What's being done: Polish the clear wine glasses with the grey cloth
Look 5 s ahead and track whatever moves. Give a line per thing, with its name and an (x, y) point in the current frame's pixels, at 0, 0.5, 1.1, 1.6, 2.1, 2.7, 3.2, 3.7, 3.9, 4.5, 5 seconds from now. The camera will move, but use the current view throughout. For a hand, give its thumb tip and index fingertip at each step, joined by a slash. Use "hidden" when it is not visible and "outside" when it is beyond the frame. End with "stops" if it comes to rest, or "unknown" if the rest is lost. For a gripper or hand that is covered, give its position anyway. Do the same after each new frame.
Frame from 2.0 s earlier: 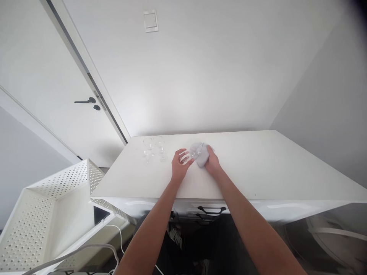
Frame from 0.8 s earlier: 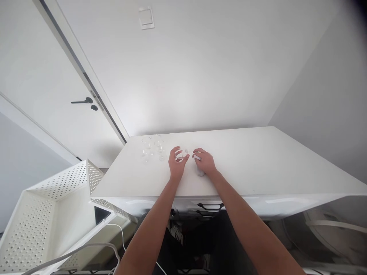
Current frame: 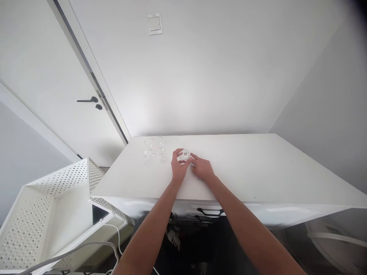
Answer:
grey cloth: hidden hidden (197, 176) (198, 174) (245, 173) (208, 170) (172, 167) (194, 157) (197, 163) (201, 149) (200, 154)
clear wine glass: (185, 156) (187, 152) (186, 149) (188, 147) (243, 143) stops
clear wine glass: (162, 150) (162, 150) (162, 150) (162, 150) (162, 150) (162, 150) (162, 149) (187, 143) (187, 152) (189, 151) (186, 152)
left hand: (191, 158)/(183, 150) (192, 154)/(184, 145) (190, 153)/(182, 143) (184, 151)/(176, 143) (183, 152)/(184, 150) (192, 154)/(185, 164) unknown
right hand: (194, 166)/(188, 160) (193, 165)/(186, 160) (192, 166)/(186, 162) (195, 165)/(189, 161) (241, 161)/(236, 156) (236, 163)/(233, 156) (169, 158)/(160, 141) (194, 145)/(195, 145) (197, 154)/(196, 153) (208, 147)/(211, 149) (206, 151)/(206, 150)

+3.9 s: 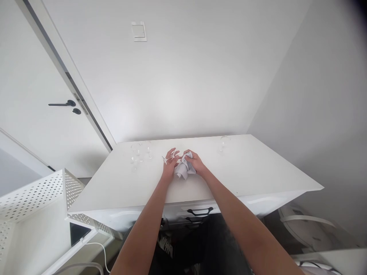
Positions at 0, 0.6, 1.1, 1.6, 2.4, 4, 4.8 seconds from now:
grey cloth: (185, 166) (188, 152) (188, 156) (189, 155) (187, 154) hidden (187, 155)
left hand: (179, 156)/(176, 149) (177, 155)/(180, 158) (170, 153)/(174, 153) (174, 154)/(176, 155) (178, 155)/(177, 151) (179, 156)/(177, 156) (181, 157)/(178, 154)
right hand: (184, 157)/(184, 156) (194, 149)/(197, 151) (193, 154)/(193, 153) (199, 148)/(197, 152) (193, 150)/(197, 151) unknown

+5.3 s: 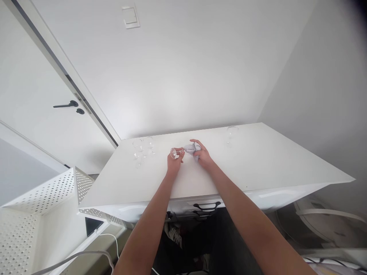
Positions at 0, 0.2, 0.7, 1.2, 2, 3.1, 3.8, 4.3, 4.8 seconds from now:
grey cloth: (192, 149) (188, 152) (190, 153) (191, 153) (201, 145) (196, 144) (190, 145) (194, 150) (196, 150)
clear wine glass: (185, 150) (182, 152) (182, 151) (183, 152) (193, 149) (189, 146) (191, 151) stops
left hand: (184, 151)/(182, 150) (180, 150)/(181, 152) (181, 150)/(181, 152) (184, 152)/(183, 154) (186, 154)/(186, 154) (183, 152)/(186, 155) (188, 155)/(190, 162) (188, 157)/(189, 160) (188, 157)/(190, 158)
right hand: (195, 156)/(190, 142) (194, 158)/(187, 146) (195, 158)/(187, 145) (197, 159)/(188, 146) (202, 152)/(202, 141) (206, 139)/(195, 141) (198, 150)/(192, 145) (197, 148)/(197, 143) (197, 145)/(198, 142)

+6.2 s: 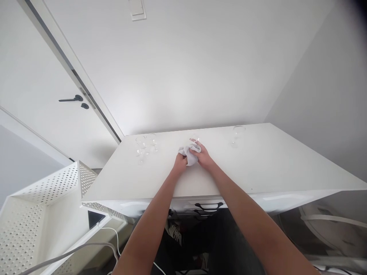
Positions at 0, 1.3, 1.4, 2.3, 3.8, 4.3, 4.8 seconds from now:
grey cloth: (189, 155) (189, 162) (189, 163) (195, 147) (189, 156) (188, 160) (187, 160)
clear wine glass: (192, 150) (182, 150) stops
left hand: (191, 156)/(191, 152) (177, 146)/(181, 143) (177, 146)/(182, 143) (175, 145)/(177, 142) (180, 147)/(182, 143) stops
right hand: (190, 148)/(190, 141) (187, 154)/(185, 156) (187, 155)/(185, 156) (201, 140)/(196, 139) (187, 155)/(184, 153) (184, 157)/(183, 156) (183, 158)/(183, 157)

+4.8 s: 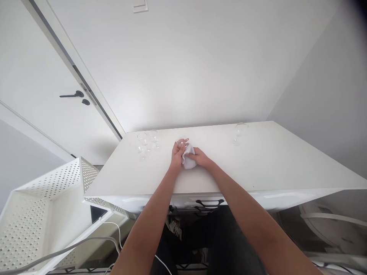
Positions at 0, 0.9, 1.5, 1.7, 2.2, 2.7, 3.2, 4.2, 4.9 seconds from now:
grey cloth: (189, 157) (196, 147) (196, 143) stops
left hand: (184, 144)/(185, 140) (181, 143)/(180, 139) (190, 149)/(180, 140) (192, 150)/(183, 140) (190, 149)/(182, 140) (190, 149)/(182, 140) stops
right hand: (185, 155)/(185, 155) (199, 140)/(195, 142) (197, 139)/(191, 140) (199, 139)/(193, 139) (201, 139)/(196, 139) (201, 139)/(196, 139) (202, 140)/(198, 140) stops

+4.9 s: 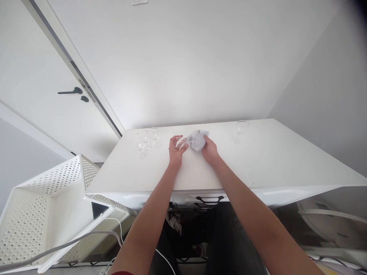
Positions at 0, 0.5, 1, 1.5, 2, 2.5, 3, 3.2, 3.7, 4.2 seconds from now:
grey cloth: (198, 141) (203, 148) (194, 148) (198, 147) (202, 146) (243, 148) (248, 143) stops
clear wine glass: (183, 143) (182, 143) (182, 144) (187, 142) (198, 140) (242, 137) stops
left hand: (188, 144)/(180, 138) (185, 143)/(178, 138) (186, 143)/(179, 137) (192, 145)/(185, 135) (183, 142)/(183, 140) (182, 143)/(184, 145) stops
right hand: (204, 136)/(199, 136) (210, 138)/(209, 139) (189, 149)/(188, 148) (187, 150)/(188, 154) (197, 150)/(198, 152) (237, 152)/(237, 154) (243, 147)/(244, 148) (242, 146)/(244, 147) (243, 146)/(243, 146) (240, 147)/(246, 147)

